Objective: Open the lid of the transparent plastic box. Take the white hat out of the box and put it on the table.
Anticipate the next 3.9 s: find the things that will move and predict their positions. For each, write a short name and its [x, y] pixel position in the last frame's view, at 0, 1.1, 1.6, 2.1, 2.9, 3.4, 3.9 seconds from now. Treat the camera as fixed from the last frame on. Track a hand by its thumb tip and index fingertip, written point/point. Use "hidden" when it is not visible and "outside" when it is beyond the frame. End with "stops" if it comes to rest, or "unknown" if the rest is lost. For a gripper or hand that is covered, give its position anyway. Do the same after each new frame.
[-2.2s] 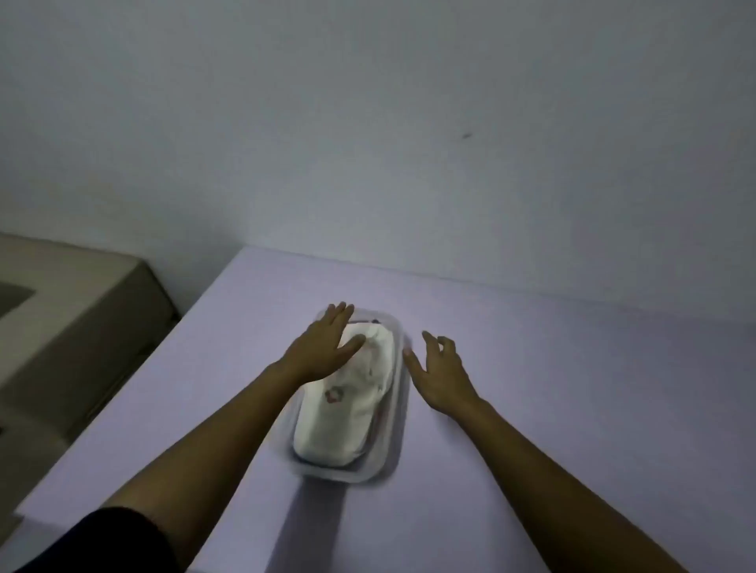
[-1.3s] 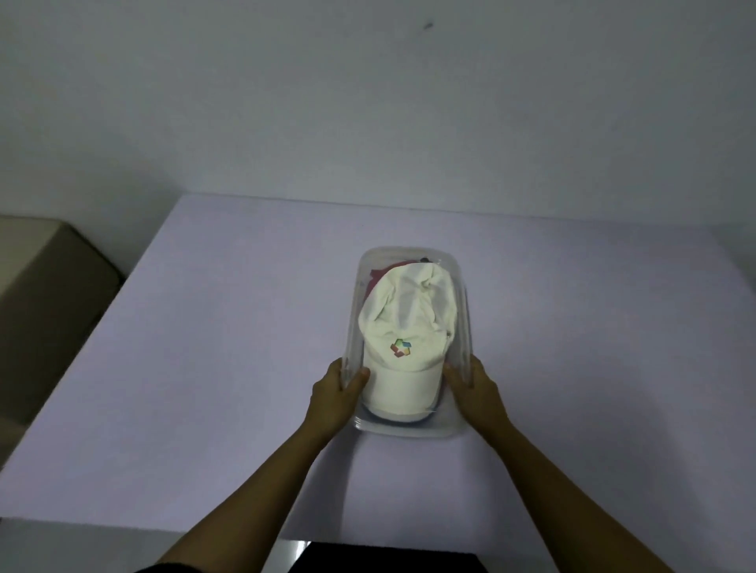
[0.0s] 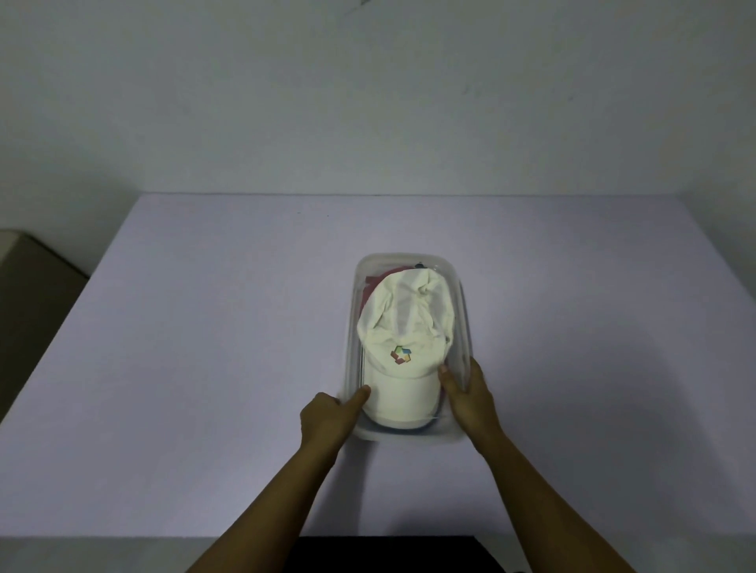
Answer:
transparent plastic lid: [408, 345] [385, 319] [295, 344] [300, 350] stops
white cap with colorful logo: [404, 346] [404, 346] [404, 346] [404, 346] [401, 343] [405, 318] [528, 272]
left hand: [365, 384]/[345, 415] [321, 365]/[303, 334] [232, 380]/[222, 352] [250, 393]/[240, 367] [358, 354]/[339, 334] [352, 354]/[339, 333] [351, 351]/[338, 333]
right hand: [441, 364]/[466, 353] [462, 357]/[463, 351] [456, 379]/[469, 346] [456, 381]/[469, 345] [412, 429]/[401, 347] [426, 383]/[412, 325] [547, 349]/[538, 298]

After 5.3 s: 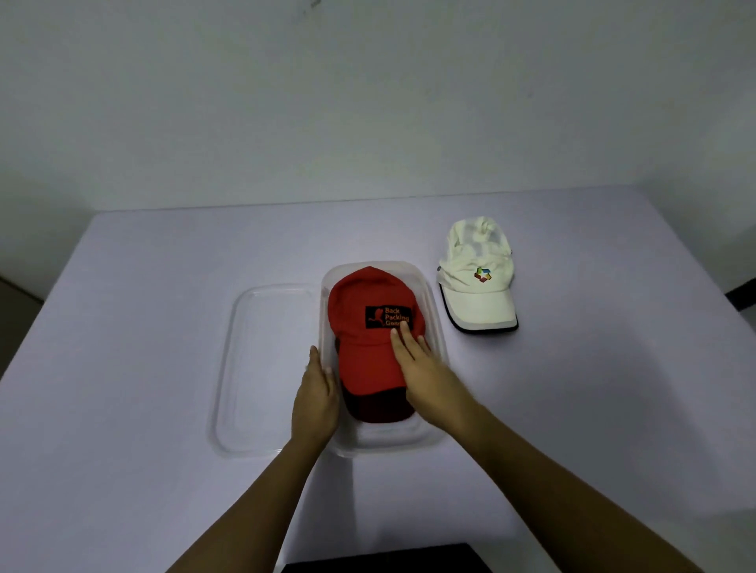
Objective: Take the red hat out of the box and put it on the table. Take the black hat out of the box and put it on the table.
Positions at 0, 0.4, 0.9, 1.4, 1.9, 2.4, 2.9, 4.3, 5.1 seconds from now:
red cap with black patch: [374, 327] [417, 293] [613, 337] [603, 353] [614, 346] stops
black cap with maroon brim: [378, 405] [378, 405] [378, 405] [378, 405] [378, 405] [390, 353] [396, 330] [648, 345] [645, 338]
left hand: [326, 364]/[309, 346] [365, 279]/[398, 282] [559, 315]/[580, 330] [589, 377]/[569, 350] [549, 341]/[528, 309] [361, 372]/[346, 367] [369, 353]/[361, 350] [528, 331]/[536, 333] [529, 322]/[545, 318]
right hand: [412, 377]/[395, 324] [433, 371]/[448, 322] [628, 398]/[646, 359] [637, 388]/[637, 359] [603, 332]/[610, 299] [399, 355]/[411, 332] [410, 322]/[410, 297] [639, 330]/[604, 331] [625, 315]/[580, 320]

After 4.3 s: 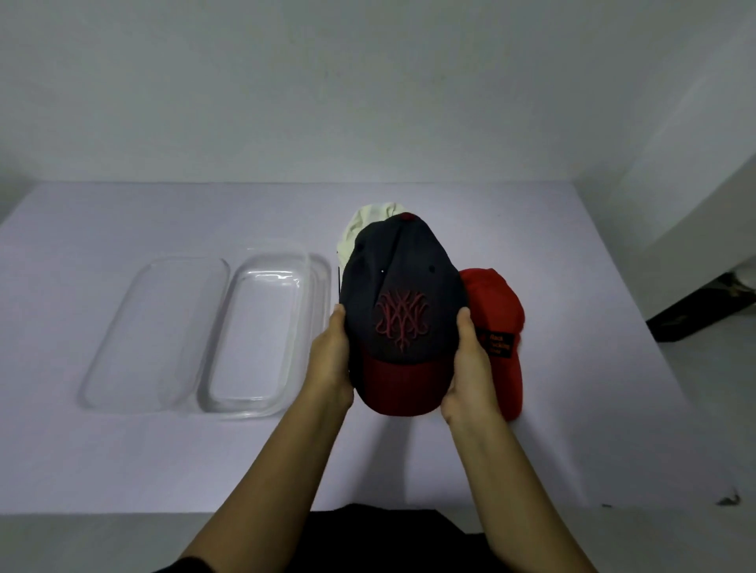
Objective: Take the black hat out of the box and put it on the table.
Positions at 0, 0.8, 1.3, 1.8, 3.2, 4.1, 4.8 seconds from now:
black cap with maroon brim: [402, 313] [389, 304] [388, 303] [393, 300] [381, 293] [365, 324] [380, 397]
left hand: [344, 304]/[365, 309] [338, 294]/[363, 292] [339, 288]/[356, 289] [328, 299]/[361, 306] [356, 318]/[377, 303] [337, 244]/[362, 249] [371, 328]/[373, 342]
right hand: [456, 310]/[437, 312] [444, 294]/[412, 299] [444, 285]/[418, 293] [459, 302]/[433, 303] [451, 306]/[420, 304] [456, 304]/[450, 296] [393, 363]/[392, 346]

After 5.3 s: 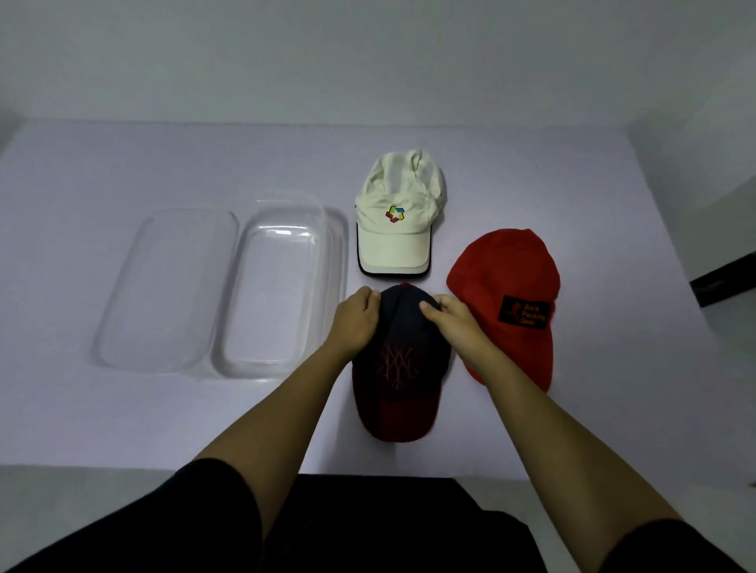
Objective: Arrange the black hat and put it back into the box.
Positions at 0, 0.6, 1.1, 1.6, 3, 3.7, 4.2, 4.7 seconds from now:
black cap with maroon brim: [399, 363] [397, 355] [393, 350] stops
left hand: [377, 289]/[375, 312] [371, 285]/[371, 305] [365, 279]/[365, 294] [379, 269]/[373, 292] [392, 266]/[381, 281] [390, 262]/[378, 283] [365, 263]/[367, 282] [337, 285]/[336, 267]
right hand: [419, 304]/[418, 313] [422, 294]/[414, 302] [415, 295]/[414, 301] [412, 289]/[409, 291] [445, 301]/[428, 309] [423, 278]/[412, 301] [423, 274]/[413, 287] [427, 282]/[432, 266]

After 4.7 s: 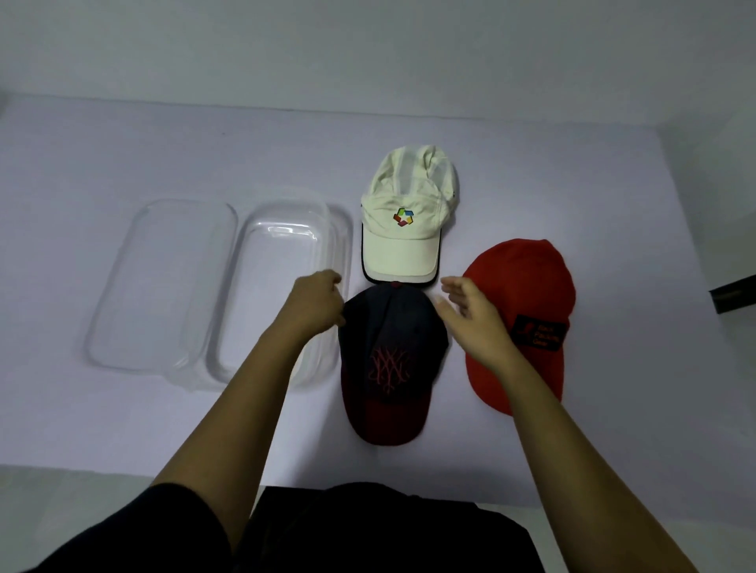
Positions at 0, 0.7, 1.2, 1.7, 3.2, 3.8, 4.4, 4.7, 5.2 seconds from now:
red cap with black patch: [526, 323] [526, 323] [522, 329] [555, 344] [530, 384] [528, 420] [490, 408] [406, 398] [363, 383]
left hand: [337, 295]/[337, 274] [454, 353]/[453, 333] [486, 340]/[495, 349] [511, 332]/[542, 342] [519, 273]/[516, 322] [567, 357]/[544, 346] [498, 304]/[540, 310] [386, 296]/[436, 256] [275, 297]/[358, 257]
right hand: [432, 297]/[439, 278] [553, 349]/[577, 350] [573, 390]/[564, 365] [601, 348]/[568, 351] [665, 373]/[614, 361] [626, 355]/[587, 360] [610, 325]/[609, 347] [592, 299]/[540, 295] [490, 313]/[423, 287]

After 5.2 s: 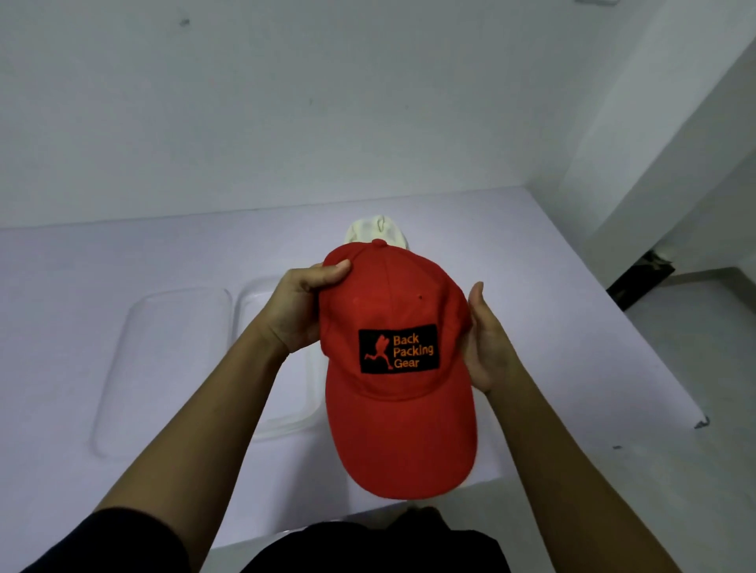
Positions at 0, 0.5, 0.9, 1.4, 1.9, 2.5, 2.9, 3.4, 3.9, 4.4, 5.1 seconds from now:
red cap with black patch: [397, 360] [394, 373] [411, 372] [455, 354] [490, 378] [508, 365] [507, 354] [504, 353] [498, 351] stops
left hand: [360, 269]/[387, 257] [357, 285]/[381, 274] [408, 278]/[433, 283] [449, 270]/[472, 279] [479, 317]/[493, 322] [463, 317]/[453, 330] [462, 312]/[465, 321] [463, 303]/[463, 315] [462, 294]/[453, 304] [485, 282]/[480, 297] [462, 273]/[446, 272]
right hand: [471, 277]/[419, 286] [461, 299]/[423, 300] [480, 375]/[435, 337] [531, 362]/[508, 341] [555, 338]/[543, 340] [522, 317]/[528, 324] [513, 305]/[525, 317] [506, 298]/[512, 313] [510, 295]/[510, 277] [488, 387]/[528, 345] [520, 341]/[538, 331]

